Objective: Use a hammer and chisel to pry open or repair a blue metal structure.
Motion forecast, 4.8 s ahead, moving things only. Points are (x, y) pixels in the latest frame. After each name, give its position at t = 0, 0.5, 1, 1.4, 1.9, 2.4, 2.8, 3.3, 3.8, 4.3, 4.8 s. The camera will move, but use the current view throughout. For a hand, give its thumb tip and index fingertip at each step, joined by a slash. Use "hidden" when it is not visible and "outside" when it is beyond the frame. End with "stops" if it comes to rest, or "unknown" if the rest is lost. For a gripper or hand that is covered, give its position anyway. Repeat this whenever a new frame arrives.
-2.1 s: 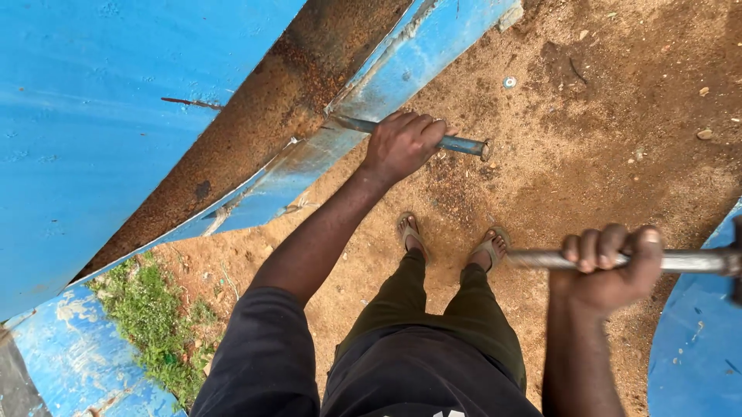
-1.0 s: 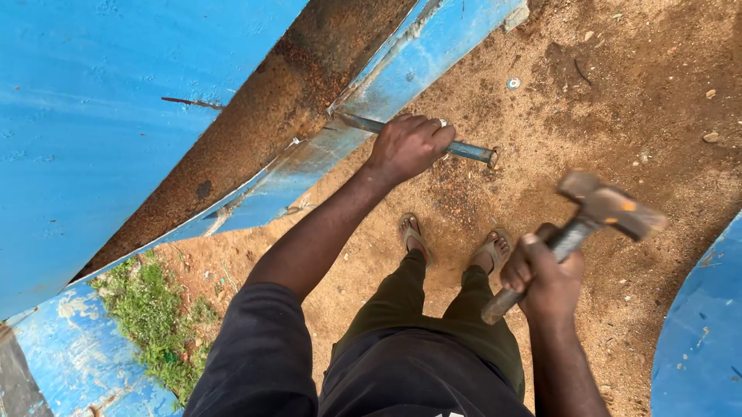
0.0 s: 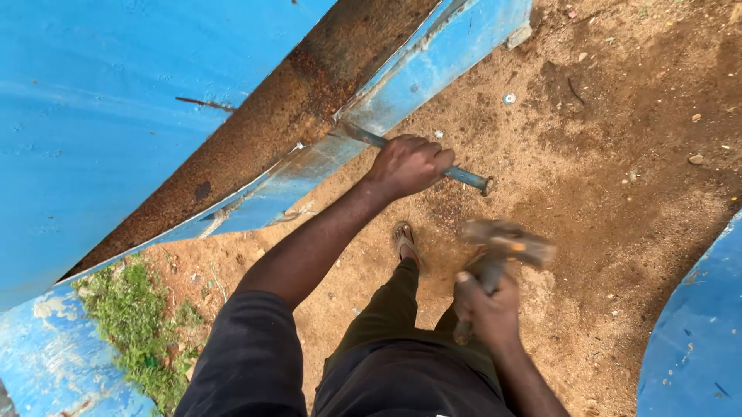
blue steel chisel: (415, 158) (416, 160) (395, 162) (420, 159) (424, 164) (416, 183) (417, 166) (410, 168) (407, 177) (407, 194) (403, 199)
metal-handled club hammer: (489, 275) (572, 248) (562, 240) (572, 255) (638, 285) (564, 257) (577, 276) (486, 257) (575, 303) (574, 364) (441, 321)
left hand: (443, 156)/(435, 160) (444, 153)/(436, 158) (425, 159)/(420, 160) (447, 160)/(441, 162) (445, 163)/(441, 162) (444, 180)/(445, 177) (441, 171)/(437, 171) (438, 175)/(434, 174) (430, 184)/(425, 185) (429, 202)/(425, 203) (427, 210)/(421, 211)
right hand: (464, 277)/(471, 291) (526, 249)/(535, 262) (531, 244)/(537, 252) (552, 254)/(556, 264) (602, 257)/(587, 268) (541, 257)/(546, 263) (562, 274)/(567, 282) (467, 266)/(469, 272) (543, 299)/(549, 305) (549, 350)/(543, 357) (419, 313)/(422, 321)

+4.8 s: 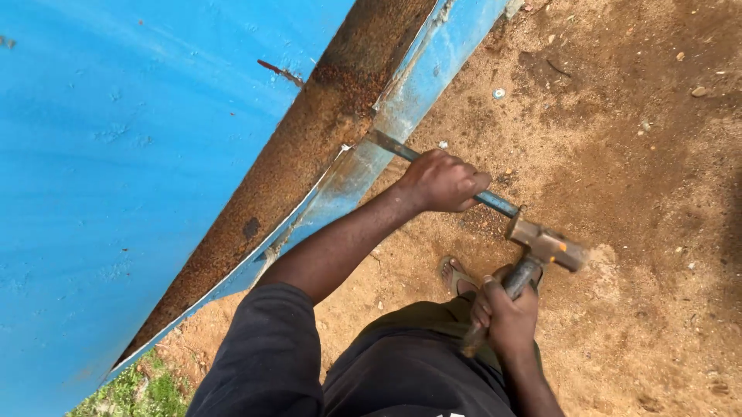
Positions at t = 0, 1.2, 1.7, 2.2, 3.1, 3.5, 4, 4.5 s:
blue steel chisel: (444, 176) (437, 186) (443, 181) (443, 181) (433, 166) (432, 132) (416, 141) (416, 126)
metal-handled club hammer: (519, 279) (465, 308) (622, 358) (599, 353) (555, 264) (630, 201) (596, 184) (672, 147)
left hand: (469, 181)/(465, 182) (461, 193)/(452, 193) (468, 185)/(458, 190) (464, 184)/(456, 188) (460, 167)/(448, 178) (469, 122)/(461, 130) (449, 117)/(440, 131) (447, 100)/(442, 113)
right hand: (493, 278)/(499, 285) (444, 309)/(450, 313) (563, 312)/(559, 321) (521, 300)/(521, 312) (523, 262)/(526, 270) (605, 207)/(606, 212) (559, 201)/(561, 191) (666, 169)/(629, 185)

